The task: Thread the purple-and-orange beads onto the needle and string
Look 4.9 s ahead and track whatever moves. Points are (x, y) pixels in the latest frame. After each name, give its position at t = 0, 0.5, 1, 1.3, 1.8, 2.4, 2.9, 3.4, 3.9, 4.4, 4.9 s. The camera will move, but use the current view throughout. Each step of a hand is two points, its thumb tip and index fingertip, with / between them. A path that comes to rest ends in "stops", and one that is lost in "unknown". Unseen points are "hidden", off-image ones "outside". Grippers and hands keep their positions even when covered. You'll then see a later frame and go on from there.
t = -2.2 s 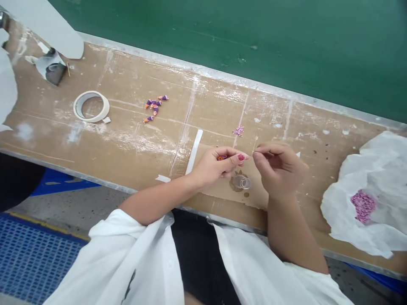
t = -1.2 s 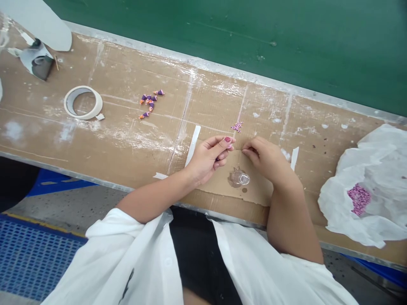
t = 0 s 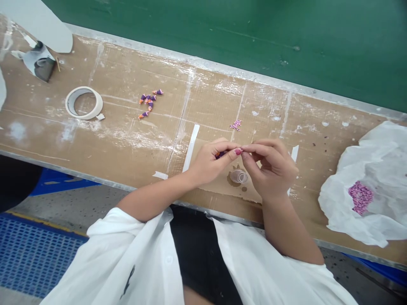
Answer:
handful of purple-and-orange beads: (222, 154) (221, 154) (220, 155) (221, 155) (223, 159) (218, 153) (221, 159) (224, 161) (223, 158) (224, 158) (222, 173)
thin needle: (244, 152) (245, 153) (244, 153) (245, 153) (248, 158) (243, 178) (259, 162) (249, 163) (249, 164) hidden hidden
left hand: (246, 150)/(246, 157) (244, 152)/(243, 156) (243, 152)/(242, 158) (242, 152)/(241, 158) (247, 160)/(244, 164) (245, 146)/(237, 144) (249, 151)/(238, 153) (253, 157)/(243, 159) (253, 160)/(242, 160) (253, 165)/(247, 162) (245, 150)/(233, 167)
right hand: (243, 152)/(240, 151) (246, 153)/(243, 154) (245, 155)/(242, 156) (243, 156)/(245, 158) (248, 159)/(250, 164) (246, 176)/(251, 182) (257, 161)/(263, 166) (248, 162)/(248, 167) (248, 164)/(249, 170) (250, 166)/(253, 169) (214, 113)/(214, 113)

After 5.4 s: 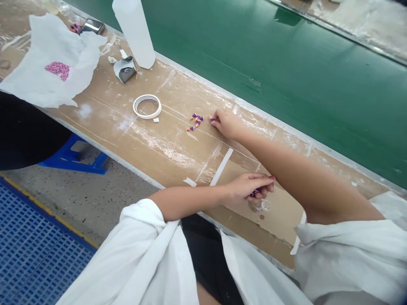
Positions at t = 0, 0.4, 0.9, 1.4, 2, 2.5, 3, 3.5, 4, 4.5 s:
handful of purple-and-orange beads: (256, 193) (252, 176) (249, 173) (250, 171) (262, 186) (266, 188) (264, 193) (255, 178) (263, 192) (264, 193)
thin needle: hidden hidden hidden hidden (284, 196) (284, 196) (284, 200) (269, 206) (289, 204) (283, 201)
purple-and-orange bead: (212, 119) (265, 171) (265, 175) (264, 173) hidden hidden hidden hidden hidden hidden
left hand: (283, 178)/(269, 190) (271, 163)/(264, 170) (269, 172)/(264, 164) (271, 170)/(265, 171) (291, 195)/(277, 198) (291, 195)/(278, 198) (284, 199)/(280, 203) (281, 181)/(270, 181) (294, 194)/(274, 197) (299, 196)/(276, 199)
right hand: (213, 123)/(214, 121) (265, 173)/(267, 172) (270, 166)/(269, 166) (272, 167)/(273, 169) (281, 197)/(282, 197) (279, 197)/(286, 199) (282, 199)/(286, 205) (271, 209)/(272, 214) (285, 203)/(293, 208) (278, 200)/(284, 205)

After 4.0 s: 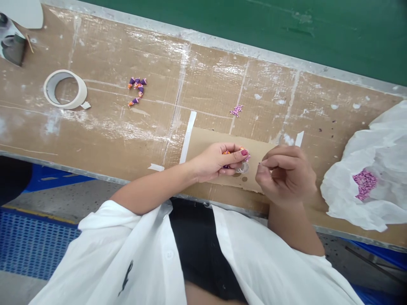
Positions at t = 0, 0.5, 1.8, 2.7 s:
handful of purple-and-orange beads: (228, 158) (227, 159) (223, 167) (214, 164)
thin needle: (260, 164) (253, 162) (252, 135) hidden
left hand: (261, 151)/(243, 159) (263, 153)/(245, 161) (253, 155)/(247, 160) (244, 139)/(228, 159)
right hand: (256, 163)/(263, 168) (249, 162)/(252, 167) (261, 131)/(248, 139) (169, 91)/(174, 91)

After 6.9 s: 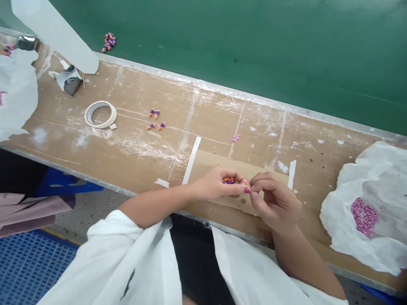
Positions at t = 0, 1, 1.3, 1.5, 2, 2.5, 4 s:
handful of purple-and-orange beads: (229, 180) (223, 170) (228, 178) (229, 180) (228, 181) (226, 177) (179, 151)
thin needle: (252, 191) (244, 189) (254, 185) (250, 186) (247, 187) (255, 181) hidden
left hand: (259, 192)/(243, 191) (247, 166)/(236, 173) (255, 176)/(241, 183) (256, 180)/(241, 186) (255, 185)/(237, 188) (253, 176)/(239, 181) (182, 130)/(178, 140)
right hand: (250, 190)/(252, 195) (249, 190)/(247, 195) (253, 186)/(256, 191) (248, 186)/(250, 191) (246, 187)/(243, 194) (250, 185)/(252, 187) (164, 77)/(163, 80)

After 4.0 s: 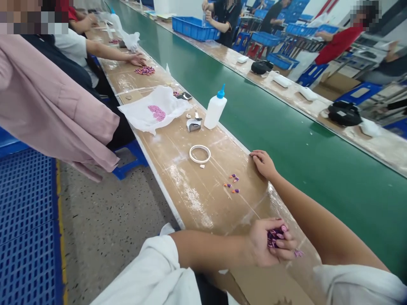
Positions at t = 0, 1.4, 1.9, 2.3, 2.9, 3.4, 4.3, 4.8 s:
handful of purple-and-orange beads: (275, 237) (287, 263) (291, 277) (282, 272) (304, 282) (297, 279) (284, 259) (297, 277)
purple-and-orange bead: hidden hidden (262, 208) (280, 218) (326, 304) (313, 281) (303, 273) hidden
left hand: (289, 226)/(280, 229) (310, 257)/(297, 258) (313, 265)/(303, 271) (301, 251)/(294, 264) outside/(312, 300) (327, 287)/(306, 279) (309, 275)/(300, 261) outside/(319, 302)
right hand: (254, 156)/(249, 154) (230, 206)/(223, 189) (266, 211)/(265, 211) (284, 220)/(281, 221) (324, 301)/(313, 289) (318, 273)/(309, 262) (302, 250)/(299, 255) (331, 296)/(326, 299)

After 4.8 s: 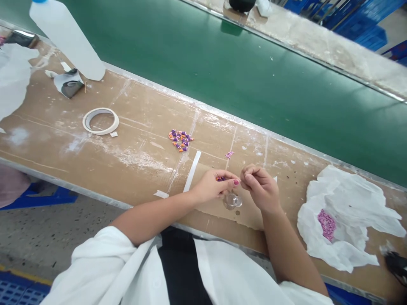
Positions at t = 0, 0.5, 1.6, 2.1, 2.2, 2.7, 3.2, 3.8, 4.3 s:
handful of purple-and-orange beads: (221, 180) (229, 193) (231, 196) (232, 197) (231, 197) (223, 185) (226, 188) (227, 193) (228, 192)
thin needle: hidden (250, 200) (250, 198) (252, 200) (253, 200) (238, 202) (252, 197) (246, 195) (245, 196)
left hand: (246, 181)/(238, 184) (257, 202)/(245, 205) (251, 201)/(248, 204) (253, 203)/(250, 206) (252, 200)/(250, 202) (245, 180)/(238, 181) (251, 187)/(238, 189) (254, 189)/(240, 195) (252, 191)/(239, 195)
right hand: (245, 174)/(245, 178) (249, 201)/(250, 202) (248, 200)/(251, 201) (247, 201)/(253, 204) (250, 201)/(256, 204) (241, 203)/(244, 209) (251, 196)/(253, 202) (244, 195)/(246, 201) (242, 196)/(243, 201)

